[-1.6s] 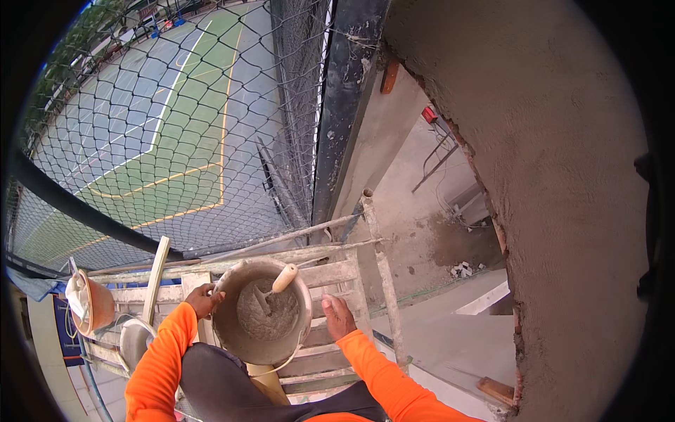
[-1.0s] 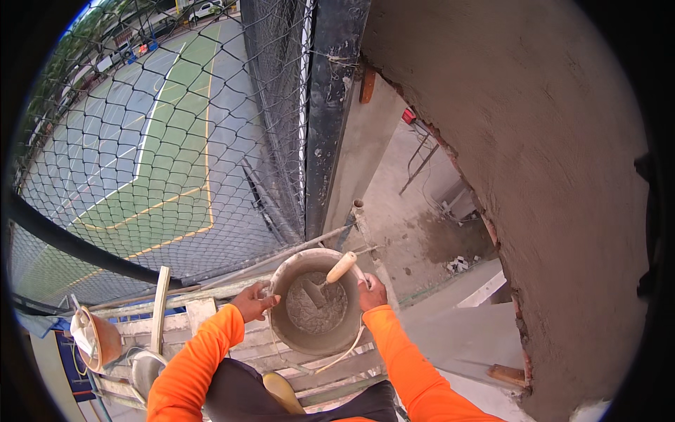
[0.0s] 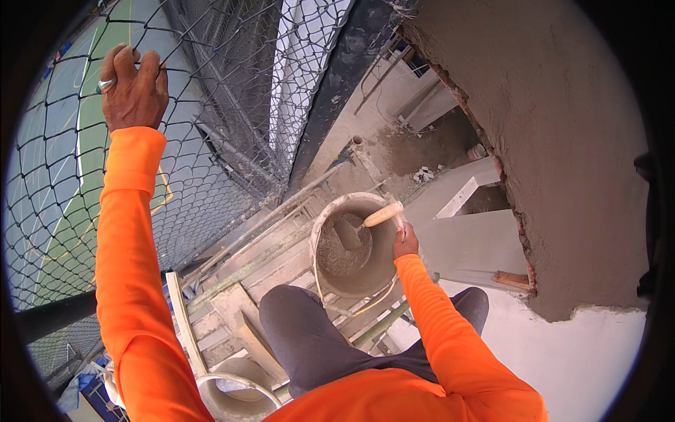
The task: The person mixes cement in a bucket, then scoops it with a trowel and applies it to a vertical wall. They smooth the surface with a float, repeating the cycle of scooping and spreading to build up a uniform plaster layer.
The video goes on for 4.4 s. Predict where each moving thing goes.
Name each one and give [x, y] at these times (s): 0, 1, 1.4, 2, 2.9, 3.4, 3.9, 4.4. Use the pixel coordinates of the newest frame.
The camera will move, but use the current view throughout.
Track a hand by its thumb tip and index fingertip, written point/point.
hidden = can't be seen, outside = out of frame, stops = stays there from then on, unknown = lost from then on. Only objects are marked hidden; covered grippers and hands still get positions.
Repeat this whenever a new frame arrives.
trowel with wooden handle: [364, 225] [363, 238] [360, 255] [361, 251] [363, 246] [358, 249] [357, 245] [362, 244]
clear plastic cup: [243, 394] [243, 394] [243, 394] [233, 382] [213, 420] [290, 290] [344, 256] [337, 255]
left hand: [157, 67]/[156, 61] [158, 92]/[152, 61] [169, 107]/[165, 56] [223, 385]/[221, 386] outside [288, 324]/[308, 299] [347, 276]/[354, 269] [334, 277]/[348, 263]
right hand: [400, 226]/[402, 221] [372, 249]/[374, 244] [373, 260]/[374, 258] [368, 252]/[373, 242] [371, 252]/[374, 242] [369, 253]/[370, 253] [362, 257]/[363, 255] [372, 251]/[371, 249]

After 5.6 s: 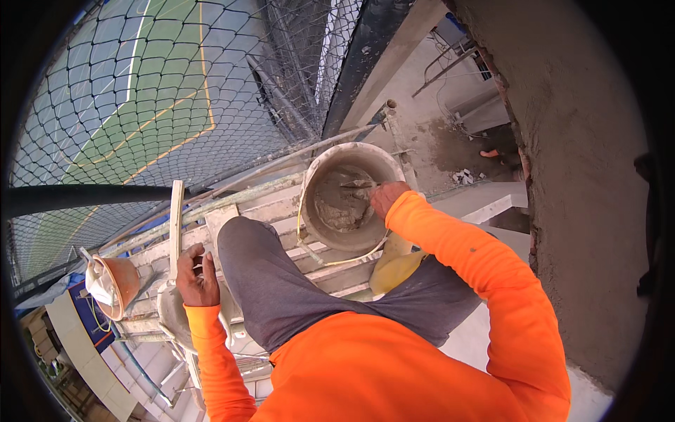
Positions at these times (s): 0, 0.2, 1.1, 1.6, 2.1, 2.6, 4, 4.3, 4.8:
trowel with wooden handle: [365, 187] [367, 193] [364, 215] [355, 211] [353, 210] stops
left hand: [210, 258]/[203, 250] [307, 203]/[294, 197] [313, 195]/[310, 185] [307, 196]/[306, 189] [301, 194]/[300, 190] [297, 194]/[298, 189] [299, 193]/[300, 203] [299, 193]/[302, 201] [297, 195]/[297, 206]
right hand: [377, 204]/[381, 206] [377, 204]/[379, 202] [375, 228]/[377, 226] [362, 226]/[364, 227] [360, 226]/[360, 226] [352, 233]/[354, 231] [349, 233]/[351, 231] [351, 231]/[352, 233] [352, 228]/[354, 230]

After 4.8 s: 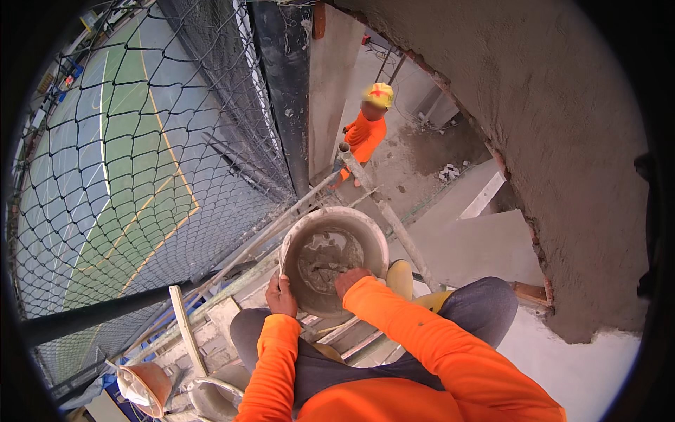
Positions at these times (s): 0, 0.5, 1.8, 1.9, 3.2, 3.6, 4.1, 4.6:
trowel with wooden handle: [336, 273] [336, 272] [339, 270] [340, 269] [350, 242] [346, 281] [334, 257] [351, 233]
left hand: [281, 275]/[286, 285] [282, 273]/[287, 282] [285, 272]/[288, 267] [284, 272]/[287, 267] [289, 269]/[290, 264] [287, 269]/[287, 263] [289, 269]/[290, 265] [290, 268]/[288, 260]
right hand: [344, 288]/[348, 288] [344, 291]/[347, 287] [354, 285]/[356, 282] [356, 283]/[358, 280] [365, 261]/[366, 256] [361, 296]/[367, 289] [347, 267]/[351, 267] [359, 242]/[365, 238]

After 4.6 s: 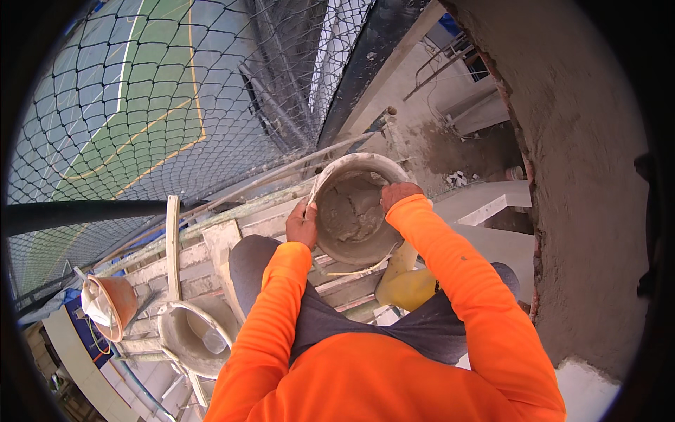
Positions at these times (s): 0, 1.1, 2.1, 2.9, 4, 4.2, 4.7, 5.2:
trowel with wooden handle: [381, 189] [376, 210] [375, 231] [362, 223] [364, 220] [364, 220] [370, 230] [350, 197]
right hand: [386, 199]/[392, 197] [384, 233]/[385, 228] [382, 255]/[380, 242] [375, 238]/[374, 236] [371, 233]/[381, 228] [373, 232]/[383, 228] [382, 248]/[387, 236] [356, 224]/[364, 221]

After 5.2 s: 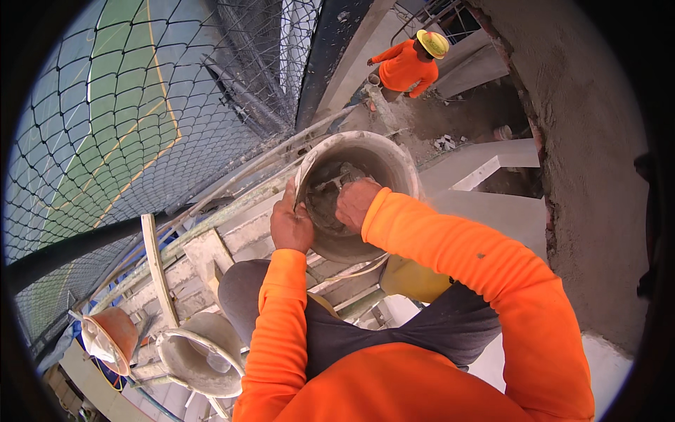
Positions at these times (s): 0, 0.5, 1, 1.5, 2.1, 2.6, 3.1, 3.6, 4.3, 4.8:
trowel with wooden handle: [339, 186] [400, 208] [364, 168] [366, 232] [376, 176] [360, 177] [369, 232] [373, 176] [374, 203] [365, 199]
left hand: [299, 204]/[291, 177] [300, 203]/[292, 177] [300, 200]/[292, 175] [299, 199]/[292, 174] [300, 199]/[292, 175] [299, 198]/[291, 173] [299, 197]/[292, 172] [298, 198]/[291, 172] [295, 201]/[287, 188] [192, 348]/[195, 358]
right hand: [350, 216]/[359, 211] [426, 233]/[424, 222] [387, 185]/[389, 177] [398, 258]/[396, 240] [393, 200]/[387, 178] [390, 205]/[378, 185] [392, 260]/[390, 242] [395, 203]/[389, 182] [389, 232]/[380, 210] [383, 216]/[381, 200]

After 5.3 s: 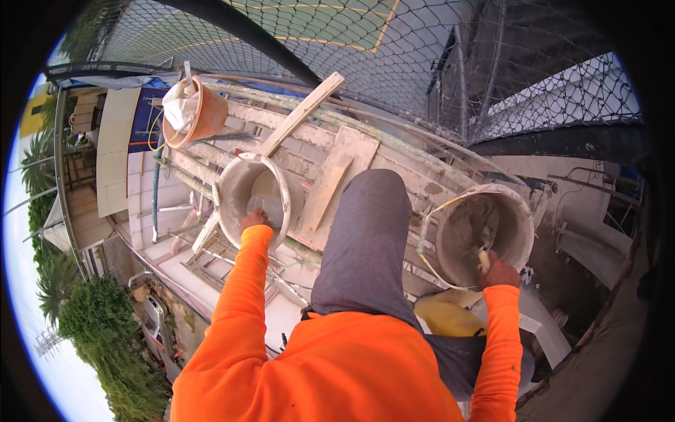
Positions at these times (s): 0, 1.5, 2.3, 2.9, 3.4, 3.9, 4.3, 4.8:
gray cement bucket with yellow handle: [484, 236] [484, 236] [484, 236] [484, 236] [484, 236] [483, 237] [479, 227] [510, 241]
trowel with wooden handle: [484, 247] [484, 237] [480, 239] [496, 220] [513, 232] [480, 270] [501, 229] [512, 269]
clear plastic cup: [265, 210] [477, 238] [487, 239] [253, 167] [272, 223] stops
left hand: [264, 217]/[261, 215] [466, 259]/[476, 256] [478, 255]/[491, 251] [245, 181]/[249, 176] [278, 183]/[276, 164] [437, 265]/[432, 264] [435, 241]/[427, 226] [472, 236]/[474, 215]
right hand: [482, 268]/[492, 258] [481, 260]/[478, 259] [478, 257]/[475, 258] [486, 238]/[487, 238] [506, 257]/[513, 249] [481, 291]/[486, 281] [497, 252]/[501, 241] [504, 291]/[512, 282]

